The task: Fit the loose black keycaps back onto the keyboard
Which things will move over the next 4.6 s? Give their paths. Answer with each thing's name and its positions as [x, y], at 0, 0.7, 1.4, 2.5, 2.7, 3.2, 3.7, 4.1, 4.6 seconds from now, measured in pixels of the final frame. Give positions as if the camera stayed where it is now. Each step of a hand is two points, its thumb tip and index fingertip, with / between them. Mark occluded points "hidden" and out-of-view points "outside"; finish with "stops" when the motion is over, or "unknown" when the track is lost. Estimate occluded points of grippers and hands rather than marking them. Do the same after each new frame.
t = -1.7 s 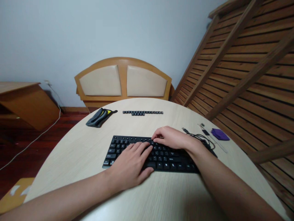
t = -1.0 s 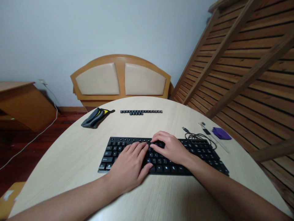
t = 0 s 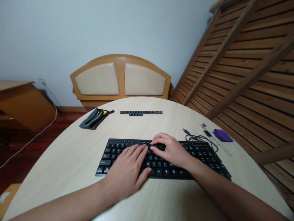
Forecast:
black keycap: [130, 115] [130, 115] [130, 115] [130, 115] [130, 115] [130, 115] [131, 115] [131, 115] [125, 118]
left hand: [150, 168]/[150, 149] [152, 172]/[150, 149] [153, 173]/[150, 150] [152, 173]/[150, 149] [152, 173]/[150, 149] [150, 159]/[148, 147] [131, 120]/[132, 117] [129, 116]/[130, 115] [125, 121]/[125, 120]

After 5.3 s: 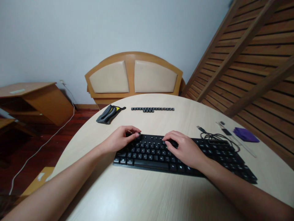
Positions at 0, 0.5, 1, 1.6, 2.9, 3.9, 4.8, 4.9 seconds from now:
black keycap: [139, 134] [139, 136] [140, 138] [140, 139] stops
left hand: [140, 134]/[142, 134] [140, 138]/[142, 138] [140, 140]/[142, 139] stops

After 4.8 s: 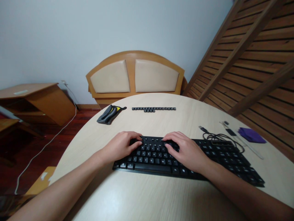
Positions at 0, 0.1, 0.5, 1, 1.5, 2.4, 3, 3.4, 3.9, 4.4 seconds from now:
black keycap: [145, 111] [145, 111] [145, 111] [145, 111] [140, 114] [144, 137] [145, 140] [145, 143] stops
left hand: [141, 142]/[143, 142] [141, 141]/[143, 141] [143, 127]/[142, 126] [144, 115]/[144, 108] [141, 115]/[141, 114] [143, 138]/[147, 135] [144, 142]/[147, 140] [144, 145]/[149, 143] [144, 145]/[150, 145] [144, 146]/[145, 143]
right hand: [168, 144]/[164, 142] [167, 144]/[163, 142] [166, 144]/[163, 142] [167, 144]/[164, 142] [167, 144]/[164, 143] [167, 144]/[164, 143] [166, 148]/[163, 141] [163, 152]/[161, 142] [160, 150]/[159, 143] [149, 146]/[147, 142]

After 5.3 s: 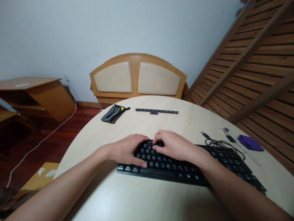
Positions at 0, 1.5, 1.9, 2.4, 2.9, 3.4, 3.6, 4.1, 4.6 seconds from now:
black keycap: [152, 113] [152, 113] [152, 113] [152, 113] [152, 113] [152, 113] [152, 113] [152, 118] [157, 138]
right hand: [155, 146]/[153, 145] [151, 146]/[150, 145] [151, 146]/[150, 147] [151, 145]/[150, 146] [151, 146]/[148, 145] [155, 119]/[153, 115] [154, 116]/[153, 111] [152, 120]/[152, 119] [158, 139]/[156, 139]

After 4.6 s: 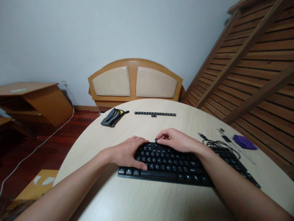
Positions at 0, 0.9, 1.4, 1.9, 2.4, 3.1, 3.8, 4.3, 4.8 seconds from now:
black keycap: [156, 140] [155, 147] [155, 147] [155, 148] [155, 148] [155, 148] hidden hidden hidden
black keycap: [153, 116] [153, 116] [153, 116] [153, 116] [153, 116] [153, 116] [153, 116] [152, 115] [157, 126]
right hand: [157, 141]/[155, 142] [155, 148]/[153, 148] [156, 149]/[155, 147] [156, 150]/[155, 148] [156, 148]/[156, 148] [157, 148]/[156, 149] [154, 126]/[153, 121] [150, 119]/[152, 116] [159, 128]/[156, 126]

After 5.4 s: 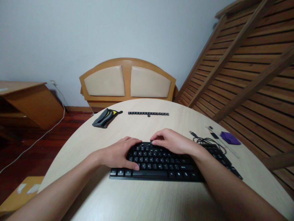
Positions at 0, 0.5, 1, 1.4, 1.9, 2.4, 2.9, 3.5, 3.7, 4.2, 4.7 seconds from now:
black keycap: [152, 141] [151, 146] [150, 147] [151, 148] [151, 148] [151, 147] [151, 147] [151, 148] hidden hidden hidden
right hand: [152, 142]/[149, 143] [152, 147]/[149, 148] [151, 148]/[150, 149] [152, 150]/[150, 149] [153, 148]/[152, 149] [152, 147]/[153, 149] [156, 148]/[152, 149] [153, 148]/[153, 150] [153, 141]/[151, 144] [153, 123]/[152, 115] [151, 120]/[150, 117]

